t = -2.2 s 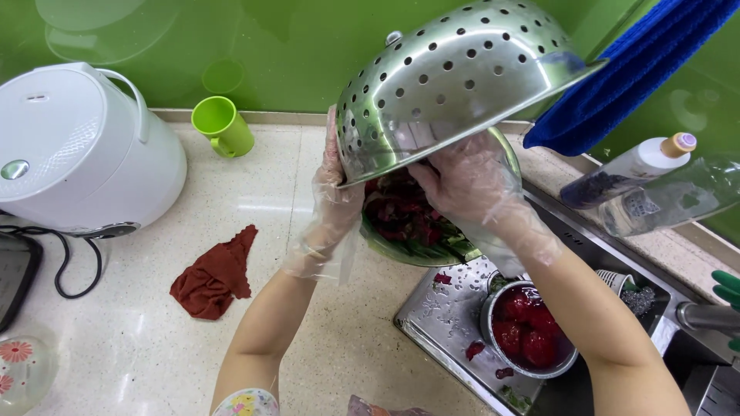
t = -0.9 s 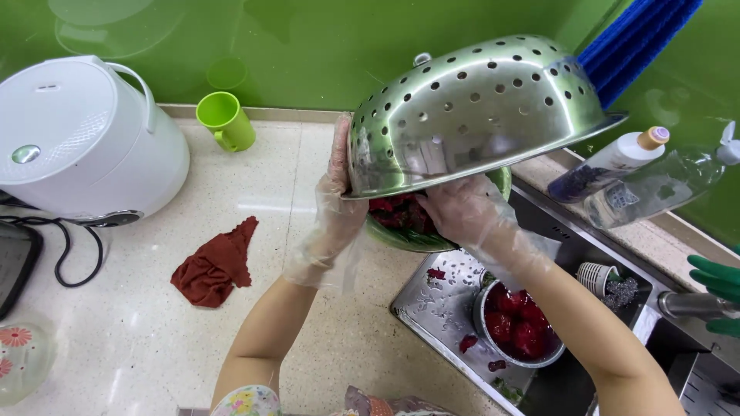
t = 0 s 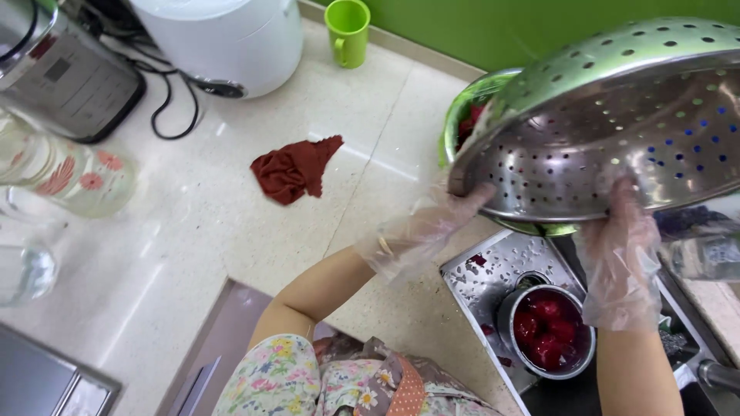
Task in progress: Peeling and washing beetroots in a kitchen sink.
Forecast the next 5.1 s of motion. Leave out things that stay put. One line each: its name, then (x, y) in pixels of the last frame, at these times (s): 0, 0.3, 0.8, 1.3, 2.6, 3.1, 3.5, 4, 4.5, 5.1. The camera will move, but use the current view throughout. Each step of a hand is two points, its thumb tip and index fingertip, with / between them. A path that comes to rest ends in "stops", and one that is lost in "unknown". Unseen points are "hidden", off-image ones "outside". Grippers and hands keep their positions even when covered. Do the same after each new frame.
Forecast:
steel colander: (607, 133) (593, 194) (655, 329) (660, 362) (706, 336) (679, 295) (662, 277) (684, 298) (703, 324) (653, 308)
dark red cloth: (293, 169) (295, 165) (394, 261) stops
wooden-handled knife: hidden hidden outside outside outside outside (688, 388) (695, 401) (699, 399) outside
left hand: (486, 203)/(485, 140) (333, 168)/(334, 141) (447, 294)/(446, 265) (589, 366)/(577, 356) (609, 306)/(646, 269) (588, 294)/(625, 250) (575, 296)/(595, 246) (595, 293)/(634, 250) (617, 299)/(658, 256) (587, 297)/(603, 256)
right hand: (624, 187)/(621, 183) (613, 252)/(611, 241) (650, 389)/(642, 389) outside (593, 364)/(595, 344) outside (660, 368)/(645, 354) (676, 397)/(653, 391) (668, 403)/(655, 400) outside/(716, 413)

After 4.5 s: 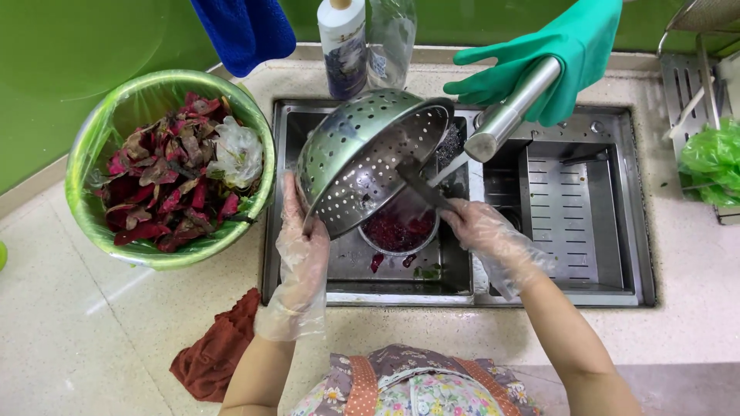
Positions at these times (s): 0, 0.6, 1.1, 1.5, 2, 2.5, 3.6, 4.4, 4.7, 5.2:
steel colander: (372, 162) (368, 167) (404, 187) (404, 158) (419, 192) (476, 224) (415, 148) (550, 234) stops
wooden-handled knife: (437, 199) (488, 201) (537, 194) (537, 194) (527, 196) (608, 163) (588, 114) (632, 189) (560, 228) (412, 226)
left hand: (317, 213)/(289, 162) (327, 216)/(303, 176) (363, 219)/(348, 180) (353, 191)/(330, 153) (381, 238)/(385, 234) (436, 257)/(422, 258) (396, 213)/(390, 213) (515, 265)/(505, 261) (401, 223)/(400, 201) (380, 229)/(378, 227)
right hand: (442, 212)/(443, 213) (489, 202)/(488, 163) (442, 184)/(436, 158) (381, 228)/(374, 206) (529, 216)/(541, 194) (585, 177)/(586, 188) (572, 127)/(571, 133) (621, 211)/(612, 234) (548, 246)/(536, 247) (401, 215)/(400, 228)

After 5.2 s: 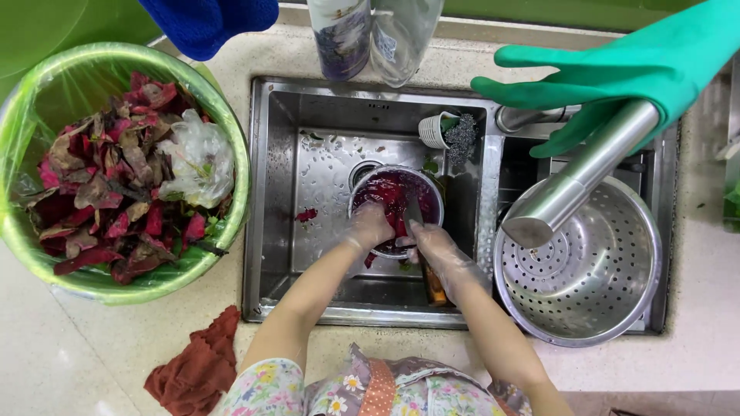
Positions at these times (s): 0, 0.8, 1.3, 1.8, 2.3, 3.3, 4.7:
wooden-handled knife: (423, 245) (438, 267) (465, 405) (477, 397) outside (641, 409) outside
peeled beetroot: (386, 220) (390, 208) (411, 275) (430, 295) (451, 315) (534, 275) (555, 301)
left hand: (383, 229)/(381, 224) (384, 205)/(385, 189) (419, 303)/(419, 245) (455, 329)/(445, 268) (478, 353)/(455, 261) (556, 272)/(542, 238) (599, 321)/(548, 263)
right hand: (409, 224)/(407, 234) (425, 243)/(417, 243) (443, 349)/(436, 282) (450, 346)/(447, 285) (464, 342)/(462, 285) (601, 351)/(563, 296) (578, 331)/(558, 294)

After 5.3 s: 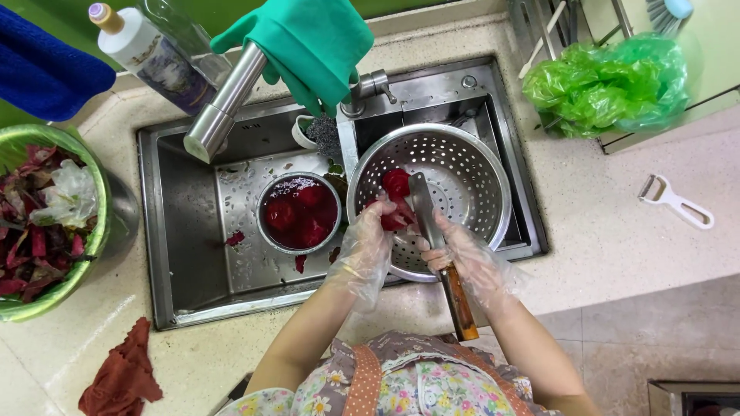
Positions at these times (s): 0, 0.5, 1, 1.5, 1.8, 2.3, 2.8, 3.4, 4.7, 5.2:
wooden-handled knife: (441, 254) (449, 245) (434, 268) (386, 217) (379, 218) (409, 264) (370, 233) (366, 215) (428, 272) (423, 244)
peeled beetroot: (395, 215) (404, 213) (407, 204) (389, 218) (383, 225) (359, 213) (372, 206) (386, 216) (409, 202) (402, 213)
left hand: (393, 205)/(388, 195) (407, 200)/(403, 191) (389, 190)/(396, 173) (377, 205)/(386, 205) (374, 205)/(381, 214) (358, 203)/(371, 187) (355, 196)/(373, 174) (380, 218)/(382, 191) (404, 188)/(390, 166) (396, 194)/(403, 182)
right hand: (438, 203)/(425, 235) (451, 209)/(434, 222) (417, 245)/(424, 206) (384, 240)/(395, 192) (376, 240)/(384, 198) (417, 214)/(399, 251) (357, 246)/(379, 194) (364, 237)/(385, 184) (434, 224)/(418, 249) (434, 209)/(414, 231)

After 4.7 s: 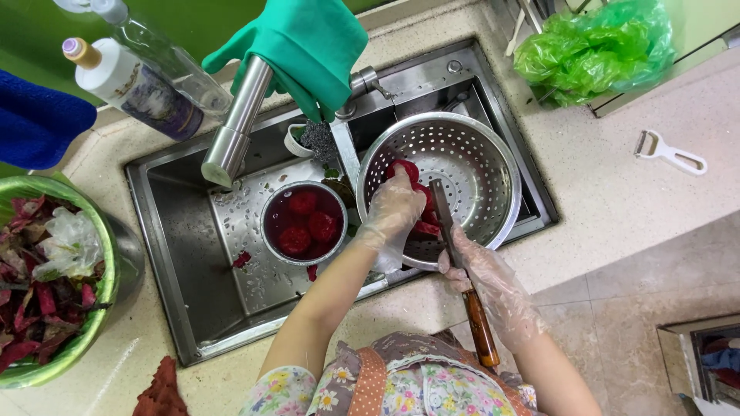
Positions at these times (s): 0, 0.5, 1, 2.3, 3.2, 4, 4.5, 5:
wooden-handled knife: (461, 272) (457, 247) (417, 220) (462, 253) (442, 258) (418, 260) (384, 269) (424, 278)
peeled beetroot: (423, 203) (424, 217) (425, 216) (414, 190) (423, 224) (407, 211) (407, 211) hidden
peeled beetroot: hidden hidden hidden (297, 241) (297, 241) (313, 226) (329, 211) (392, 224)
left hand: (418, 191)/(399, 171) (417, 200)/(420, 186) (418, 202)/(430, 200) (419, 188)/(417, 169) (411, 212)/(417, 200) (300, 241)/(294, 231) (300, 194)/(320, 186) (396, 227)/(398, 187)
right hand: (460, 224)/(448, 250) (464, 211)/(445, 236) (418, 243)/(427, 197) (460, 235)/(456, 214) (446, 225)/(430, 242) (419, 224)/(408, 232) (379, 255)/(369, 235) (419, 272)/(416, 227)

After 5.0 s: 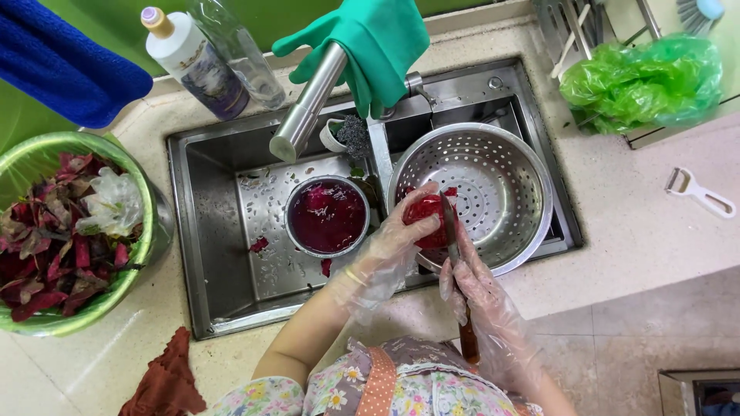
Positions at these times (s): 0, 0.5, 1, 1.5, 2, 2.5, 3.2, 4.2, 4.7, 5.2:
wooden-handled knife: (458, 275) (441, 248) (451, 261) (454, 277) (427, 267) (431, 271) (462, 270) (462, 283) (455, 263) (474, 275)
peeled beetroot: (428, 221) (428, 223) (431, 222) (398, 216) (416, 222) (430, 222) (418, 225) (441, 231) (442, 234) (418, 250)
left hand: (434, 223)/(437, 187) (448, 237)/(436, 194) (447, 252)/(433, 193) (376, 189)/(402, 185) (388, 192)/(412, 182) (396, 190)/(421, 178) (403, 188)/(433, 187) (446, 218)/(440, 199) (443, 226)/(441, 206) (431, 244)/(437, 232)
right hand: (456, 267)/(453, 226) (438, 253)/(450, 206) (448, 244)/(448, 212) (458, 232)/(439, 245) (418, 254)/(430, 202) (427, 246)/(434, 203) (473, 216)/(448, 254) (466, 253)/(480, 212) (450, 259)/(475, 210) (482, 243)/(470, 247)

